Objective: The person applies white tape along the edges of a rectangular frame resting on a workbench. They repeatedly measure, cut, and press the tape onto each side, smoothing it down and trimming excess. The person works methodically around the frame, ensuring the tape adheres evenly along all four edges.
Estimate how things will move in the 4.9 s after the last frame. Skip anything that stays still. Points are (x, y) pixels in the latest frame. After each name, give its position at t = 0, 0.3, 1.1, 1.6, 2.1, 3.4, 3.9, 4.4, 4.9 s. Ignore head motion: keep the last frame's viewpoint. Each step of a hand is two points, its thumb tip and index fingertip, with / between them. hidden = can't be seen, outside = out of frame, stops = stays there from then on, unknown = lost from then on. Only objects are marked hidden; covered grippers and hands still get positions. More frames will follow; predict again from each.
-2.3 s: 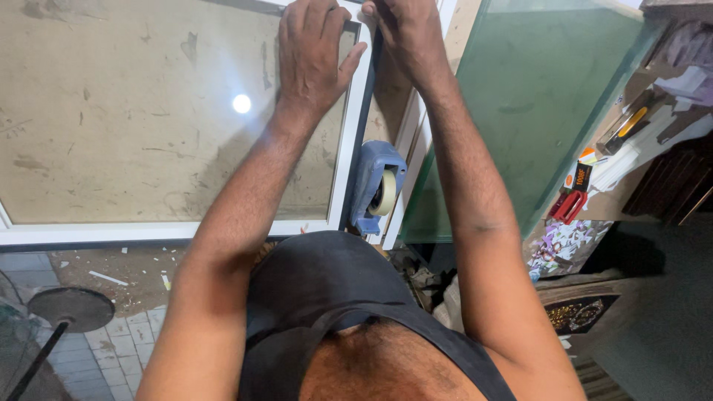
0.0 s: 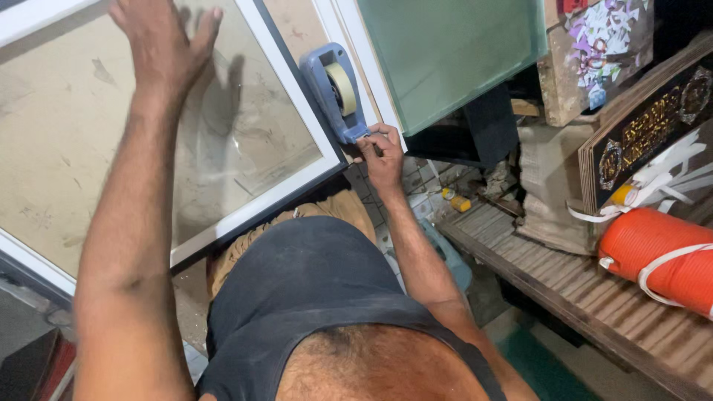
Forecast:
white tape strip: (368, 67) (368, 67) (343, 42) (340, 67) (87, 140) (74, 198) (87, 207) (80, 209) (74, 215)
left hand: (210, 27)/outside (198, 144)/(152, 106) (176, 296)/(141, 287) (218, 301)/(192, 284) (69, 312)/(39, 291) (50, 278)/(1, 258) (68, 294)/outside (83, 295)/(0, 251) (86, 293)/(8, 248)
right hand: (359, 140)/(357, 141) (366, 145)/(367, 143) (399, 154)/(412, 138) (361, 211)/(386, 186) (131, 278)/(139, 245) (91, 330)/(63, 324) (111, 306)/(86, 304) (106, 307)/(78, 302) (101, 307)/(96, 293)

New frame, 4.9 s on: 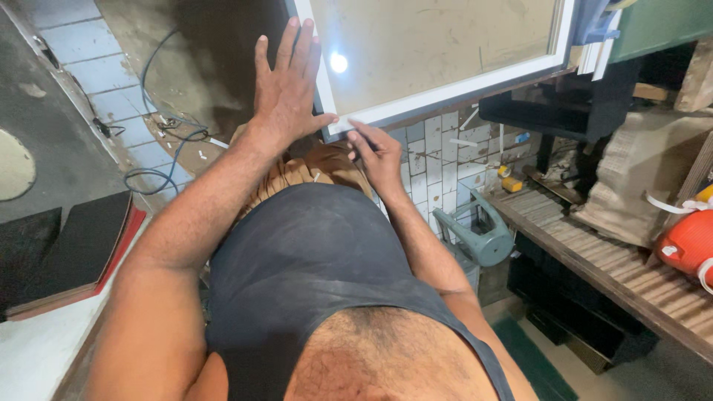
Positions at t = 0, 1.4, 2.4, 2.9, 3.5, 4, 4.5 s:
white tape strip: (316, 47) (316, 26) (283, 26) stops
left hand: (333, 120)/(312, 40) (339, 121)/(317, 42) (379, 150)/(333, 104) (347, 152)/(310, 116) (358, 149)/(298, 112) (517, 87)/(508, 50) (436, 29)/(430, 24)
right hand: (352, 135)/(349, 121) (349, 145)/(346, 136) (655, 37)/(669, 33) (638, 23)/(621, 33) (620, 38)/(624, 38) (563, 73)/(569, 60) (448, 69)/outside

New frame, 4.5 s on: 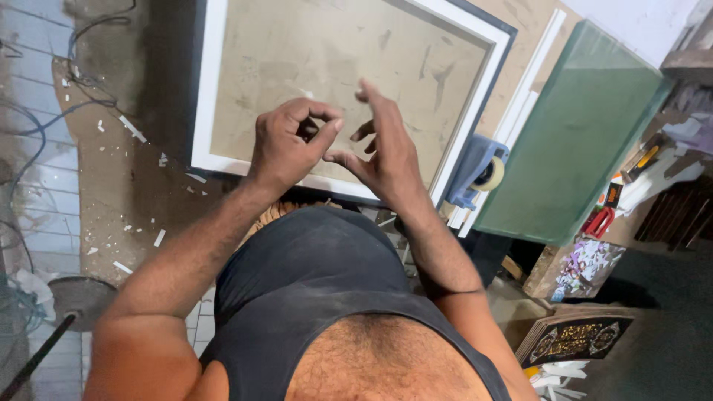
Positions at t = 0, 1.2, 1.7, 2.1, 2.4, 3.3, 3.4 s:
left hand: (336, 122)/(334, 116) (324, 46)/outside (330, 49)/(292, 18) (332, 49)/(291, 16) (314, 40)/outside (327, 38)/outside (333, 34)/outside
right hand: (329, 156)/(355, 98) outside outside unknown

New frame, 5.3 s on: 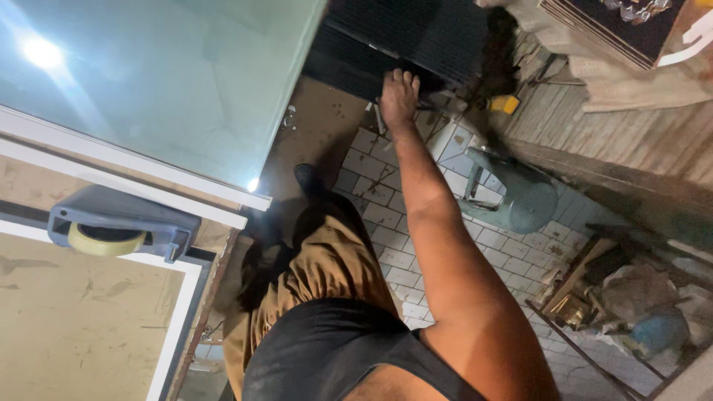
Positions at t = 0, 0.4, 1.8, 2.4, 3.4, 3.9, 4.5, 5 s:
black rectangular frame: (373, 56) (341, 127) (223, 318) (79, 282) (65, 277) (61, 268) (67, 265) (22, 279)
right hand: (383, 90)/(387, 78) (336, 173)/(338, 173) outside outside (119, 351)/(79, 353) (120, 346)/(94, 345) (143, 320)/(120, 318) (194, 300)/(204, 279)

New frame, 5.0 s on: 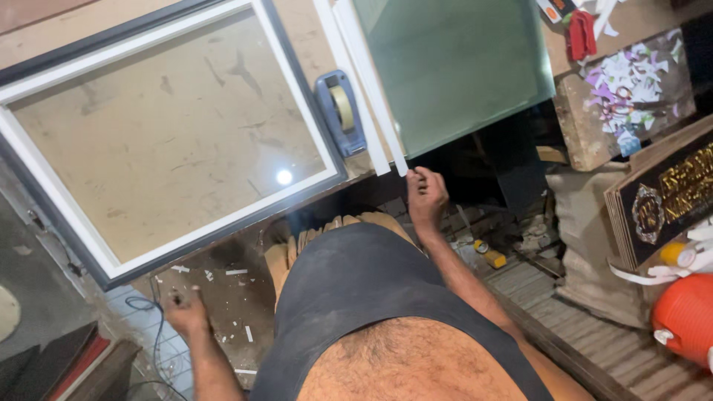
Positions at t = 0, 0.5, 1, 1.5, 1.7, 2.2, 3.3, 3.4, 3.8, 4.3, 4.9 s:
clear glass pane: (446, 50) (445, 57) (439, 58) (458, 45) (469, 31) (462, 26) (532, 8) outside outside (515, 76) (153, 145)
left hand: (195, 275)/(170, 283) (280, 263)/(254, 257) (279, 257)/(262, 254) (380, 178)/(371, 167) (425, 151)/(413, 133) (432, 143)/(406, 129) (450, 120)/(440, 119) (471, 115)/(462, 115) (558, 120)/(547, 123) (248, 140)/(240, 126) (24, 210)/(9, 203)
right hand: (407, 173)/(416, 168) (457, 133)/(454, 139) (461, 137)/(450, 142) (501, 134)/(512, 131) (544, 114)/(561, 105) (539, 89)/(552, 78) (624, 57)/(618, 60) (649, 51)/(636, 47) (644, 70)/(659, 16) outside/(698, 59) (319, 118)/(320, 97)

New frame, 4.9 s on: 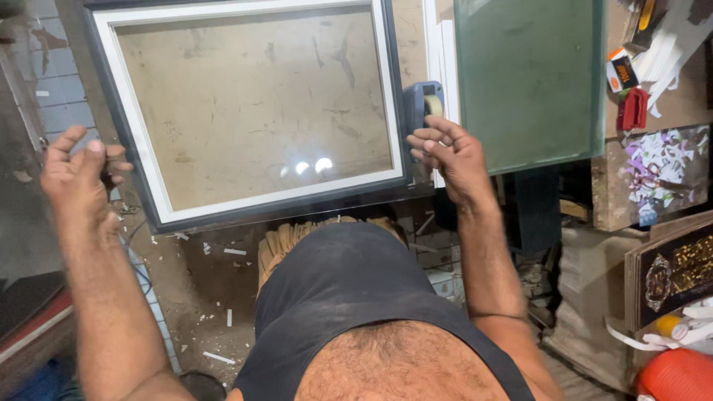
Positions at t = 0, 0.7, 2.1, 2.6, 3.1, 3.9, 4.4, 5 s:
black rectangular frame: (251, 109) (251, 109) (251, 109) (258, 118) (265, 125) (267, 111) (272, 109) (280, 110)
clear glass pane: (262, 117) (255, 113) (253, 105) (255, 115) (261, 122) (262, 109) (270, 108) (280, 110)
left hand: (104, 142)/(87, 130) (148, 159)/(131, 143) (157, 170)/(124, 147) (148, 226)/(134, 214) (154, 226)/(137, 217) (175, 233)/(148, 220) (168, 68)/(124, 46) (261, 111)/(204, 79)
right hand: (432, 140)/(431, 121) (397, 151)/(401, 130) (394, 173)/(403, 162) (399, 174)/(406, 167) (401, 174)/(409, 164) (382, 183)/(397, 171) (402, 179)/(408, 178) (425, 187)/(433, 184)

